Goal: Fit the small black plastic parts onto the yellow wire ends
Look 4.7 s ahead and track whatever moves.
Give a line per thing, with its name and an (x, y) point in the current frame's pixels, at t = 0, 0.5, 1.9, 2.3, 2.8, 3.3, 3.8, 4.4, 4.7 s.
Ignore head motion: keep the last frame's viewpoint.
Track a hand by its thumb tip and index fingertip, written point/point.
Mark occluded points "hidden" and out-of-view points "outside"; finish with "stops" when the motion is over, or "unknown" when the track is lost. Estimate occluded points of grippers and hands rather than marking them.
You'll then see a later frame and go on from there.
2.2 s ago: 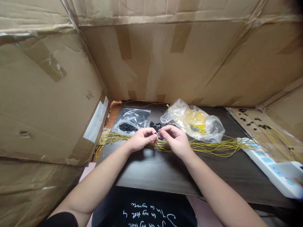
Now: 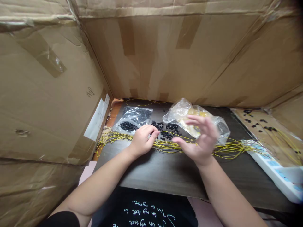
thin yellow wire: (175, 135) (164, 134) (164, 130) (162, 134) (166, 143) (165, 142) (164, 142) (163, 139) (158, 123)
black connector with black wire: (159, 132) (161, 132) (160, 131) (160, 132) (163, 136) (165, 136) (164, 136) (159, 131) (153, 126)
left hand: (159, 132)/(157, 137) (160, 133)/(159, 138) (159, 130)/(158, 139) (160, 131)/(159, 140) (163, 135)/(163, 145) (163, 135)/(163, 144) (164, 134)/(163, 143) (160, 130)/(160, 138) (152, 123)/(155, 130)
right hand: (175, 141)/(208, 121) (162, 131)/(162, 136) (165, 134)/(162, 135) (165, 134)/(163, 136) (167, 140)/(165, 140) (166, 141)/(165, 140) (166, 140)/(164, 139) (168, 136)/(169, 127) (153, 141)/(155, 136)

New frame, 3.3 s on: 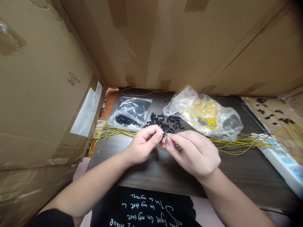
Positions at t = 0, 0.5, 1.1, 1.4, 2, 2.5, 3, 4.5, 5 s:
thin yellow wire: (165, 142) (164, 141) (162, 137) (157, 117) (146, 132) (162, 157) (163, 159) (161, 170) (159, 168)
black connector with black wire: (165, 134) (164, 134) (158, 127) (150, 121) (143, 115) (157, 125) (157, 125) (159, 127) (156, 124)
left hand: (163, 133)/(163, 144) (164, 132)/(162, 142) (159, 126)/(159, 135) (149, 117)/(153, 125) (142, 111)/(146, 119) (156, 126)/(156, 129) (156, 125)/(156, 130) (159, 125)/(157, 134) (157, 122)/(157, 129)
right hand: (166, 140)/(165, 139) (166, 138)/(164, 137) (169, 133)/(170, 123) (151, 138)/(153, 132) (146, 146)/(151, 146) (163, 126)/(162, 116) (169, 123)/(164, 123) (165, 128)/(163, 130) (151, 137)/(153, 144)

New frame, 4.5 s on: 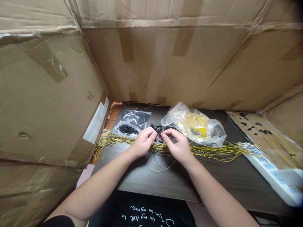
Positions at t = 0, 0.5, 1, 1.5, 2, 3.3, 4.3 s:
left hand: (157, 132)/(156, 140) (156, 130)/(156, 136) (154, 128)/(154, 136) (158, 133)/(156, 140) (158, 135)/(157, 141) (158, 136)/(157, 140) (156, 139)/(156, 141)
right hand: (162, 135)/(161, 137) (151, 142)/(152, 149) (151, 144)/(159, 154) (161, 137)/(158, 135) (160, 137)/(160, 138) (162, 136)/(160, 139) (160, 140)/(159, 143)

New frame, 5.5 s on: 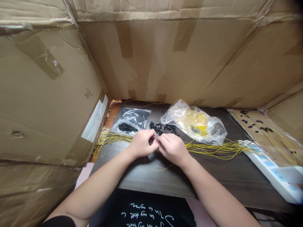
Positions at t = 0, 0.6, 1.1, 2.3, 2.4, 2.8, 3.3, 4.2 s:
thin yellow wire: (160, 170) (160, 167) (159, 167) (160, 164) (160, 163) (160, 165) (159, 173) (160, 168)
black connector with black wire: (156, 138) (160, 135) (159, 134) (162, 137) (162, 137) (163, 137) (164, 137) (162, 136)
left hand: (155, 142)/(154, 142) (160, 135)/(160, 137) (161, 131)/(156, 139) (161, 136)/(160, 142) (161, 137)/(160, 142) (163, 135)/(163, 142) (164, 136)/(166, 137) (162, 137)/(163, 136)
right hand: (158, 140)/(158, 143) (164, 137)/(163, 140) (163, 138)/(161, 138) (164, 142)/(163, 139) (164, 142)/(163, 139) (166, 140)/(165, 141) (166, 139)/(165, 141) (164, 138)/(163, 139)

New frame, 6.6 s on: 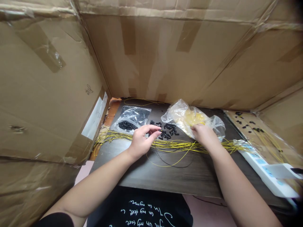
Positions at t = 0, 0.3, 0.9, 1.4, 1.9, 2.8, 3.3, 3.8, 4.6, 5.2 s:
thin yellow wire: (171, 165) (171, 165) (170, 164) (168, 166) (167, 169) (167, 170) (166, 171) (166, 170) (167, 169) (168, 171)
black connector with black wire: (161, 130) (161, 130) (164, 133) (164, 133) (164, 133) (164, 133) (164, 134) (165, 137) (165, 137) (159, 131)
small yellow plastic part: hidden (196, 127) (168, 130) (167, 133) (166, 133) (167, 133) (166, 134) (167, 137) (166, 136) (160, 132)
left hand: (160, 132)/(160, 130) (160, 133)/(159, 130) (163, 137)/(165, 133) (164, 137)/(164, 133) (165, 136)/(165, 133) (166, 135)/(166, 133) (165, 136)/(165, 135) (166, 138)/(165, 138) (166, 139)/(166, 139) (159, 133)/(160, 132)
right hand: (193, 130)/(191, 132) (195, 126)/(196, 127) (168, 132)/(168, 128) (168, 135)/(169, 130) (168, 135)/(167, 131) (168, 133)/(168, 132) (168, 136)/(166, 133) (168, 137)/(167, 136) (168, 138)/(166, 136) (166, 128)/(164, 125)

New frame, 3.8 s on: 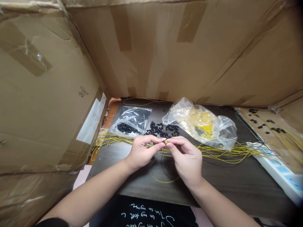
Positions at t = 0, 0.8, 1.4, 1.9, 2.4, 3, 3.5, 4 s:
thin yellow wire: (165, 182) (166, 182) (168, 182) (167, 176) (168, 176) (166, 181) stops
black connector with black wire: (164, 143) (164, 143) (158, 135) (151, 126) (150, 125) (157, 132) (159, 134) (159, 133)
small yellow plastic part: (166, 143) (166, 142) (160, 136) (152, 127) (151, 127) (158, 131) (160, 133) (160, 134)
small black plastic part: hidden hidden hidden hidden (162, 126) (159, 133) (162, 135) (161, 135)
left hand: (166, 145)/(164, 144) (166, 145)/(165, 145) (158, 137)/(159, 136) (150, 127)/(153, 124) (150, 126)/(152, 124) (158, 134)/(160, 131) stops
right hand: (167, 143)/(167, 142) (168, 144)/(165, 143) (167, 132)/(164, 128) (166, 129)/(164, 129) (162, 128)/(161, 129) (160, 134)/(160, 133) (163, 135)/(159, 134) (163, 136)/(159, 134)

